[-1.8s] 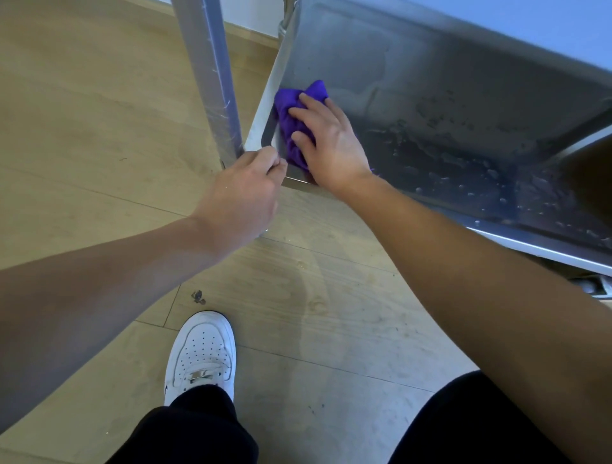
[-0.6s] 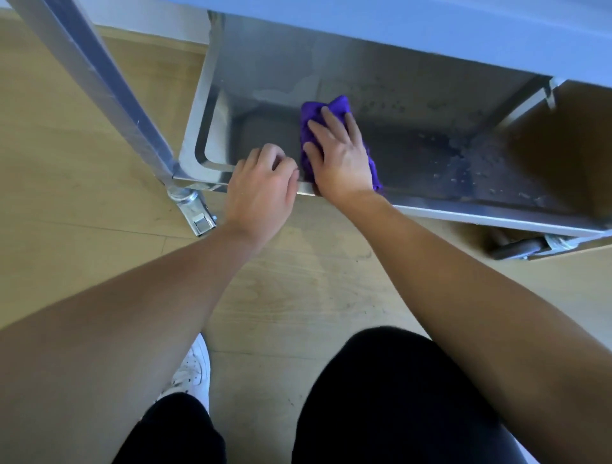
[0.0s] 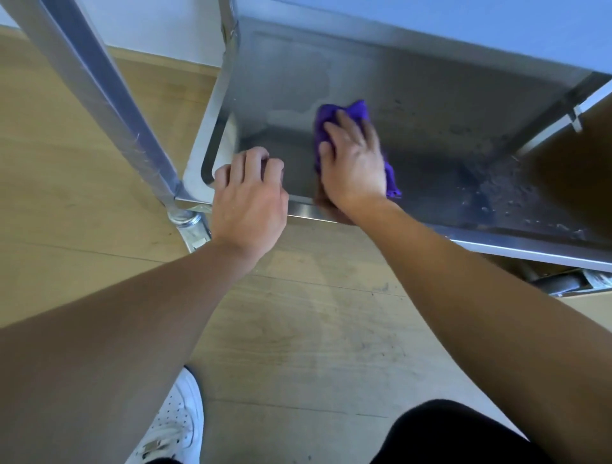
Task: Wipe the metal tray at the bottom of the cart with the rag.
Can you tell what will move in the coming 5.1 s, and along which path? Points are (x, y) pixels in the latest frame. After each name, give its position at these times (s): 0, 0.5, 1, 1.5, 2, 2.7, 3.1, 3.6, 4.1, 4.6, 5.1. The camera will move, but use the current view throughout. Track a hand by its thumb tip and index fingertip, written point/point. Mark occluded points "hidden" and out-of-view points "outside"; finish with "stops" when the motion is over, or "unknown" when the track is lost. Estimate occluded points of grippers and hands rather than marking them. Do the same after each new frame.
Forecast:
purple rag: (348, 142) (388, 143) (373, 152) (537, 197) (498, 188) (472, 161) (584, 187) (520, 153) (437, 116) (533, 147) (410, 109)
left hand: (272, 185)/(272, 173) (272, 188)/(270, 175) (329, 193)/(328, 173) (436, 211)/(435, 202) (435, 214)/(433, 202) (434, 214)/(432, 208) (435, 212)/(433, 211) (435, 215)/(433, 211) (437, 217)/(432, 212) (433, 213)/(434, 209) (331, 177)/(331, 179)
right hand: (327, 141)/(330, 122) (369, 146)/(373, 129) (372, 160)/(369, 140) (538, 206)/(535, 187) (498, 198)/(493, 179) (476, 171)/(469, 152) (580, 186)/(585, 170) (530, 159)/(524, 140) (433, 128)/(430, 108) (525, 147)/(530, 132) (394, 117)/(396, 99)

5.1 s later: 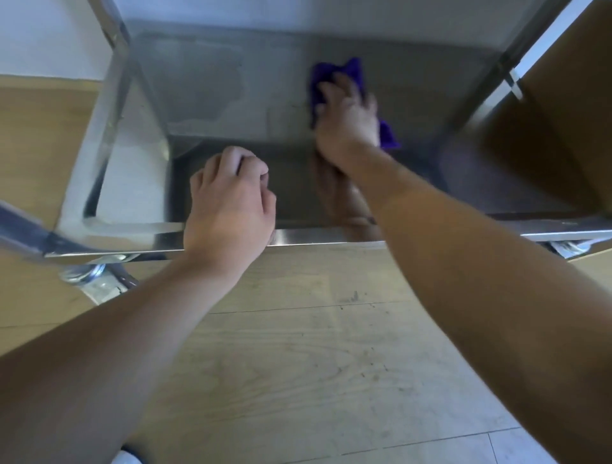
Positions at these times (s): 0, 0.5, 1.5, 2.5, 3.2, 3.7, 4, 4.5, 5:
purple rag: (340, 96) (398, 105) (320, 138) (326, 88) (458, 119) (509, 112) (376, 80) (498, 119) (553, 163)
left hand: (257, 189)/(260, 190) (262, 188)/(263, 187) (272, 194)/(264, 185) (273, 196)/(271, 194) (368, 190)/(368, 189) (385, 189)/(383, 187) stops
right hand: (324, 107)/(324, 87) (393, 109)/(389, 90) (319, 154)/(311, 128) (330, 100)/(325, 83) (461, 127)/(456, 108) (509, 110)/(506, 100) (375, 88)/(368, 72) (492, 123)/(492, 107) (555, 169)/(553, 148)

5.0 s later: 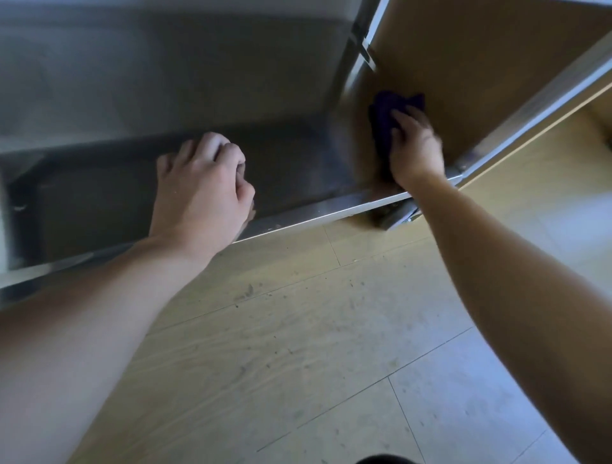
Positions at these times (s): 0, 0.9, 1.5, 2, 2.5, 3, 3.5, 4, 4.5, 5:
purple rag: (395, 125) (284, 137) (194, 148) (336, 128) (382, 130) (112, 148) (79, 130) outside (44, 167) (311, 124)
left hand: (233, 178)/(234, 177) (160, 199)/(168, 193) (35, 233)/(61, 225) (54, 235)/(74, 227) (60, 230)/(73, 222) (63, 232)/(75, 220) outside outside outside/(10, 245) (186, 220)/(193, 207)
right hand: (396, 131)/(393, 112) (281, 149)/(275, 123) (215, 175)/(196, 147) (328, 135)/(325, 112) (388, 140)/(384, 119) (131, 176)/(99, 147) (83, 155)/(61, 126) (11, 157)/outside (67, 185)/(43, 164) (317, 137)/(309, 116)

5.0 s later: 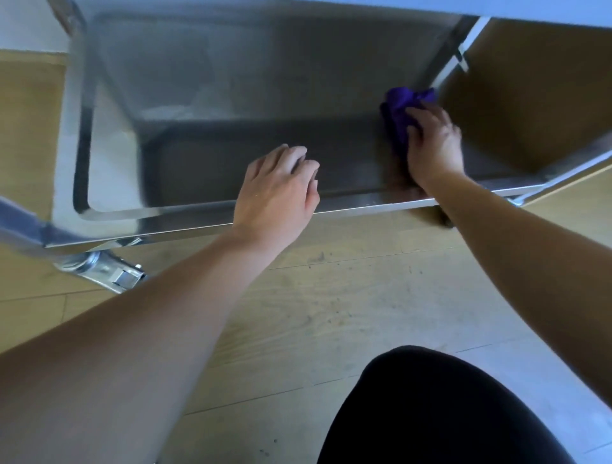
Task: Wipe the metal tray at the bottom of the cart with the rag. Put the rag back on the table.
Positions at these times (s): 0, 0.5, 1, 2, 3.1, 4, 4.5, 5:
purple rag: (408, 118) (349, 110) (370, 119) (263, 110) (229, 159) hidden hidden hidden
left hand: (305, 180)/(308, 171) (301, 177)/(306, 172) (302, 178)/(306, 172) (241, 171)/(248, 174) (162, 178)/(175, 171) unknown
right hand: (413, 130)/(407, 110) (359, 122)/(348, 104) (371, 132)/(361, 111) (275, 131)/(261, 102) (249, 187)/(255, 146) unknown

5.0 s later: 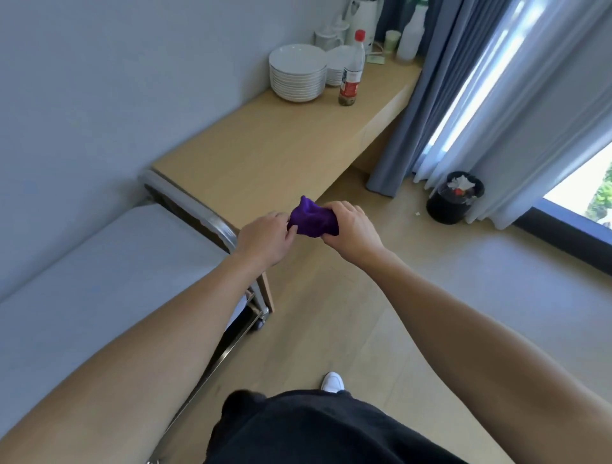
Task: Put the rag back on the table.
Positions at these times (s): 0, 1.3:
purple rag: (313, 219) (261, 157)
left hand: (294, 223)/(288, 226) (251, 167)/(244, 159)
right hand: (324, 236)/(324, 208) (259, 147)/(263, 143)

